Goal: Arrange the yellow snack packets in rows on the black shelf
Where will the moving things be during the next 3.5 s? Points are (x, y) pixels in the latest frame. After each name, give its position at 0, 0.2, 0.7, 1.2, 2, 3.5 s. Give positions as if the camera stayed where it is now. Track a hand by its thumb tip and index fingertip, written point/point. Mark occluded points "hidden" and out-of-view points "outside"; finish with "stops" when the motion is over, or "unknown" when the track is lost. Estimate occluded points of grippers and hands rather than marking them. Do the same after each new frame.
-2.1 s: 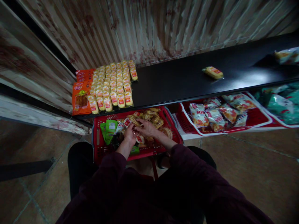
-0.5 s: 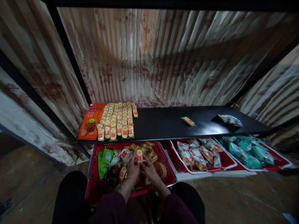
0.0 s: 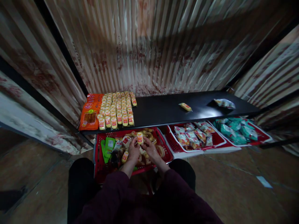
yellow snack packet with red label: (140, 138) (140, 137) (140, 131) (142, 126) (141, 112) (135, 105)
left hand: (139, 146)/(139, 137) (139, 145)/(138, 136) (139, 139)/(139, 131) (139, 134)/(140, 128) (139, 120)/(140, 115) (146, 106)/(146, 104)
right hand: (141, 145)/(141, 137) (141, 144)/(140, 136) (141, 138)/(141, 130) (143, 132)/(143, 125) (142, 118)/(142, 113) (138, 110)/(136, 108)

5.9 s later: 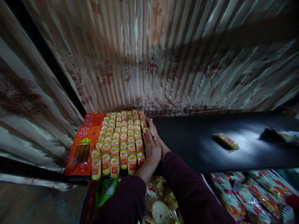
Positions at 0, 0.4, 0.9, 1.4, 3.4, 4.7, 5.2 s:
right hand: (151, 119)/(145, 118) (150, 119)/(145, 118) (154, 114)/(148, 113) (151, 113)/(144, 113) outside outside unknown

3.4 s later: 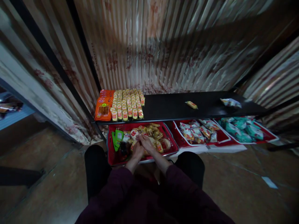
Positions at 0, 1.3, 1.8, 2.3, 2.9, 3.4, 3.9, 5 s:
yellow snack packet with red label: hidden hidden hidden hidden hidden hidden (139, 141) (144, 129)
right hand: (139, 134)/(136, 138) (146, 140)/(142, 145) unknown

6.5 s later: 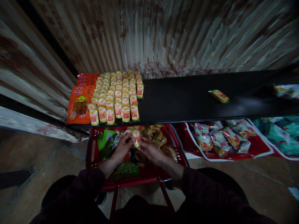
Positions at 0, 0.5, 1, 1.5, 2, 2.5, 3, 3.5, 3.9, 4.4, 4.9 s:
yellow snack packet with red label: (136, 138) (138, 138) (136, 139) (137, 140) (137, 139) (136, 140) (135, 138) (138, 138) (140, 138) (142, 140) (142, 137)
left hand: (136, 140)/(134, 135) (137, 145)/(135, 141) (139, 145)/(135, 136) (138, 144)/(137, 137) (137, 142)/(137, 139) (137, 143)/(137, 140) (137, 143)/(135, 136) (138, 146)/(138, 135) (139, 146)/(137, 138) (142, 147)/(140, 143) (142, 143)/(138, 138)
right hand: (139, 142)/(138, 139) (140, 145)/(141, 140) (137, 145)/(139, 141) (142, 140)/(141, 138) (141, 140)/(141, 138) (141, 141)/(141, 137) (141, 142)/(139, 139) (139, 143)/(137, 139) (142, 142)/(138, 137) (146, 144)/(142, 138) (145, 140)/(141, 134)

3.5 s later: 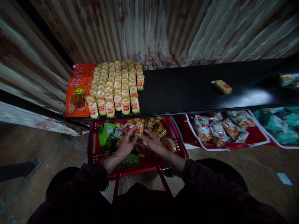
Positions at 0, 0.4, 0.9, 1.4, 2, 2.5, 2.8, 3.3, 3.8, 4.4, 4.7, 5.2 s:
yellow snack packet with red label: (139, 129) (141, 129) (143, 131) (143, 128) (152, 112) (155, 108) (153, 102) (151, 93) (147, 85) (142, 85) (142, 84) (142, 82)
left hand: (139, 137)/(138, 127) (140, 137)/(138, 130) (142, 138)/(141, 134) (142, 134)/(139, 130) (149, 121)/(148, 117) (149, 122)/(151, 115) (149, 118)/(151, 107) (150, 106)/(151, 96) (149, 101)/(151, 89) (150, 96)/(153, 92) (152, 95)/(153, 89) (151, 93)/(153, 91)
right hand: (140, 134)/(137, 130) (142, 133)/(139, 129) (147, 135)/(143, 129) (146, 132)/(141, 126) (155, 118)/(151, 113) (158, 115)/(156, 110) (155, 109)/(154, 103) (152, 100)/(151, 94) (147, 92)/(146, 87) (145, 92)/(145, 87) (146, 93)/(145, 87) (147, 90)/(147, 84)

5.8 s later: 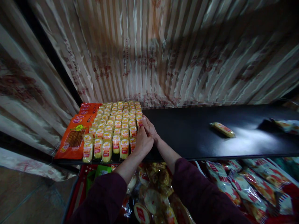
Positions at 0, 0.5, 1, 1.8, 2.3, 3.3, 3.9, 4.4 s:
left hand: (150, 134)/(147, 125) (151, 136)/(147, 124) (150, 139)/(147, 126) (148, 139)/(149, 136) (150, 143)/(152, 142) outside/(140, 204) (119, 210)/(121, 190) (124, 192)/(126, 182)
right hand: (143, 117)/(141, 115) (143, 120)/(142, 115) (142, 127)/(144, 122) (144, 131)/(144, 127) (146, 135)/(145, 130) (138, 210)/(132, 201) (132, 213)/(128, 202) (137, 194)/(135, 188)

